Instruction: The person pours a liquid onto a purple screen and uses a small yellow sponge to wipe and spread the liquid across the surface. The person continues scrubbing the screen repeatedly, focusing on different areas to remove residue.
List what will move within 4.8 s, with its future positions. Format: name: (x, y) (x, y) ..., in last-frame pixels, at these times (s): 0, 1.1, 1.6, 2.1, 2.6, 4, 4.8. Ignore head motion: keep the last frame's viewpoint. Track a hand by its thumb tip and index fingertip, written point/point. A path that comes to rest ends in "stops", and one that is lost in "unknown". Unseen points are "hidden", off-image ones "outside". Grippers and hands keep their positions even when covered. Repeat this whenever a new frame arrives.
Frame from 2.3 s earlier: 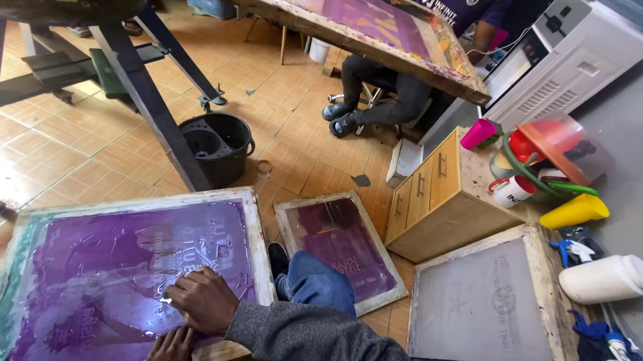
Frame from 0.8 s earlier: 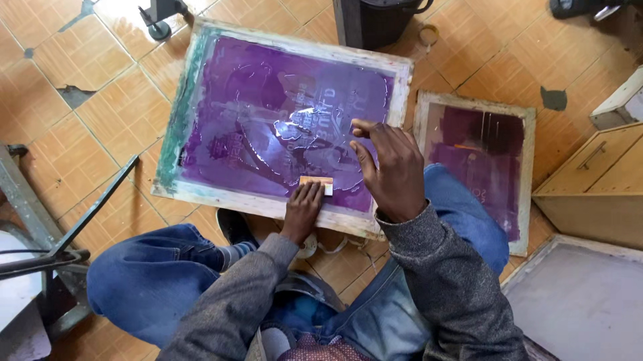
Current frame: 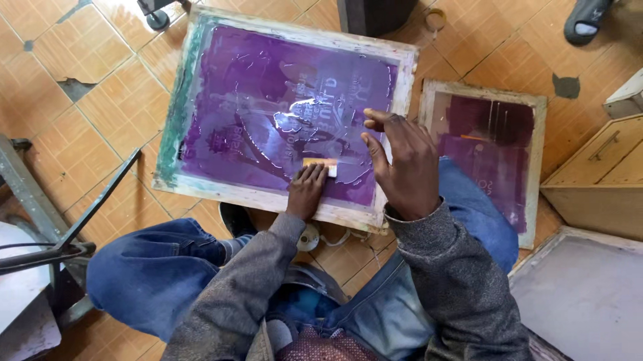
small yellow-orange and white card-like wiping pad: (320, 166) (356, 184) (358, 164) (357, 158) (357, 167) (296, 191) (271, 176)
left hand: (321, 179)/(327, 169) (360, 197)/(363, 187) (358, 177)/(365, 167) (356, 170)/(362, 162) (358, 178)/(364, 170) (298, 203)/(303, 190) (272, 187)/(276, 177)
right hand: (363, 135)/(363, 113) (390, 123)/(394, 101) (394, 121)/(398, 101) (392, 119)/(399, 98) (392, 115)/(398, 95) (382, 126)/(386, 108) (359, 132)/(359, 115)

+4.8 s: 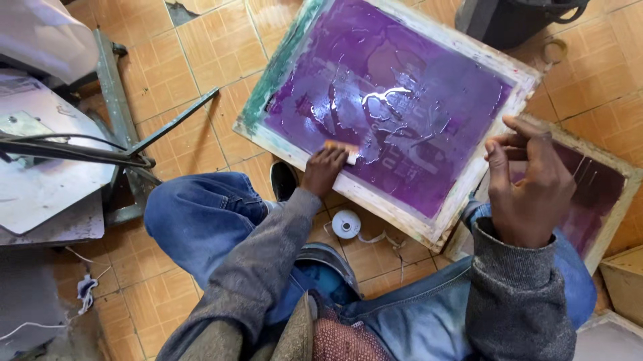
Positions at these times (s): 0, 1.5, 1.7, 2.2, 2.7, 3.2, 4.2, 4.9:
small yellow-orange and white card-like wiping pad: (342, 151) (289, 115) (292, 115) (302, 97) (325, 120) (342, 133) (371, 123) (373, 169)
left hand: (338, 163)/(346, 154) (291, 128)/(295, 113) (282, 125)/(293, 110) (304, 105)/(308, 98) (325, 130)/(328, 115) (338, 144)/(347, 133) (388, 142)/(405, 131) (344, 73)/(358, 40)
right hand: (495, 138)/(505, 121) (486, 150)/(497, 131) (487, 155)/(499, 135) (486, 154)/(498, 134) (492, 155)/(506, 134) (496, 150)/(509, 132) (403, 159)/(408, 130) (377, 182)/(371, 175)

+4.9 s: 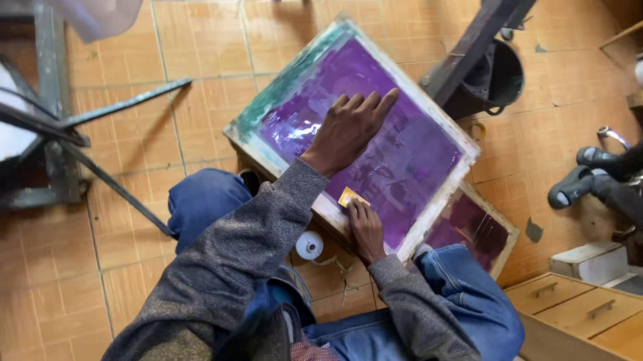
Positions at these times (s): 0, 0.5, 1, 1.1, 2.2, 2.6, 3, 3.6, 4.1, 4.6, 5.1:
small yellow-orange and white card-like wiping pad: (353, 200) (348, 187) (378, 185) (376, 187) (377, 196) (360, 189) (386, 177) (389, 204) (330, 179) (387, 171) (390, 189)
left hand: (371, 117)/(394, 96) (371, 95)/(382, 83) (362, 88)/(368, 75) (361, 90)/(368, 77) (422, 116)/(417, 106) (411, 114)/(416, 95) (399, 129)/(404, 116) (396, 129)/(397, 113) (390, 98)/(382, 85) stops
right hand: (354, 212)/(349, 205) (355, 201)/(347, 187) (384, 200)/(379, 188) (384, 207)/(374, 191) (378, 208)/(379, 191) (365, 200)/(361, 184) (384, 192)/(382, 179) (391, 211)/(387, 201) (322, 189)/(321, 178) (379, 192)/(386, 172) (390, 193)/(387, 186)

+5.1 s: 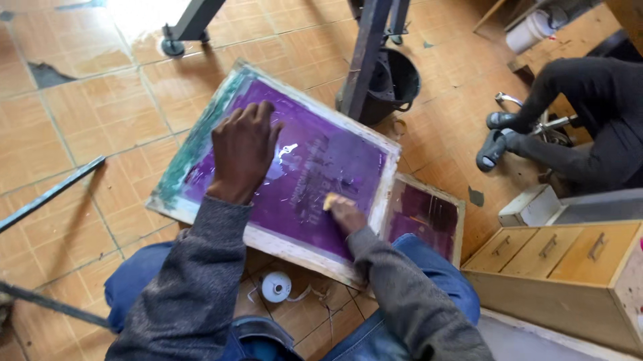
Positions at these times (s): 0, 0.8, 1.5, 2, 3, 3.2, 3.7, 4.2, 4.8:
small yellow-orange and white card-like wiping pad: (335, 202) (336, 218) (345, 198) (306, 195) (307, 201) (335, 177) (340, 186) (351, 181) (351, 170)
right hand: (336, 206)/(332, 200) (342, 217)/(338, 212) (357, 204)/(348, 193) (316, 201)/(305, 197) (319, 207)/(305, 199) (341, 185)/(330, 175) (352, 196)/(337, 184) (362, 189)/(350, 179) (360, 180)/(346, 168)

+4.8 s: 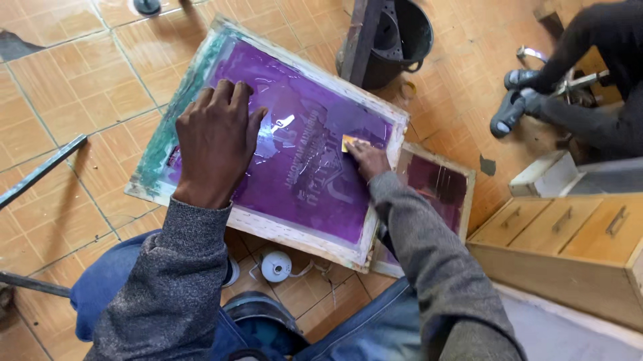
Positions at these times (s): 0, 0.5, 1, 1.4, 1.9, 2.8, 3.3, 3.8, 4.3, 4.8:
small yellow-orange and white card-like wiping pad: (352, 144) (399, 123) (372, 113) (341, 91) (329, 149) (360, 128) (360, 146) (347, 109) (266, 103) (298, 189)
left hand: (266, 112)/(249, 100) (258, 111)/(242, 96) (253, 109)/(236, 96) (253, 100)/(231, 93) (254, 109)/(238, 98) (254, 107)/(236, 96) (260, 113)/(243, 99) (258, 105)/(241, 94) (232, 84)/(211, 79) (233, 90)/(209, 85)
right hand: (362, 156)/(347, 143) (405, 126)/(405, 114) (380, 114)/(378, 105) (346, 90)/(341, 81) (336, 160)/(328, 151) (360, 137)/(359, 126) (369, 149)/(364, 142) (355, 124)/(346, 112) (286, 114)/(266, 99) (320, 193)/(293, 187)

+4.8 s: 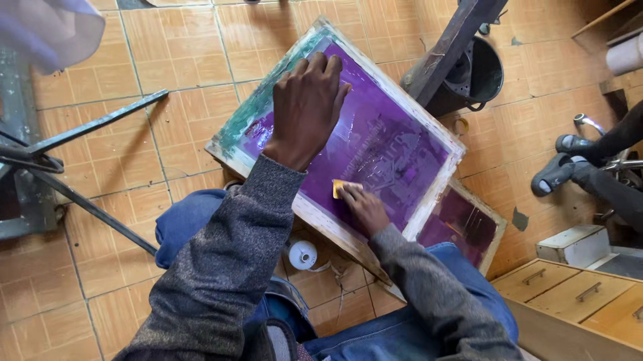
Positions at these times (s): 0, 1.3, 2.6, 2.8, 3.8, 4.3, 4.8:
small yellow-orange and white card-like wiping pad: (345, 190) (393, 170) (309, 155) (299, 132) (311, 113) (365, 79) (325, 71)
left hand: (351, 84)/(334, 75) (368, 157)/(380, 144) (306, 160)/(311, 156) (292, 138)/(299, 132) (301, 118)/(309, 112) (361, 80)/(363, 82) (314, 73)/(321, 71)
right hand: (364, 199)/(341, 187) (396, 176)/(394, 168) (432, 192)/(439, 185) (435, 193)/(441, 186) (436, 205)/(442, 195) (446, 201)/(448, 194) (442, 201)/(447, 193)

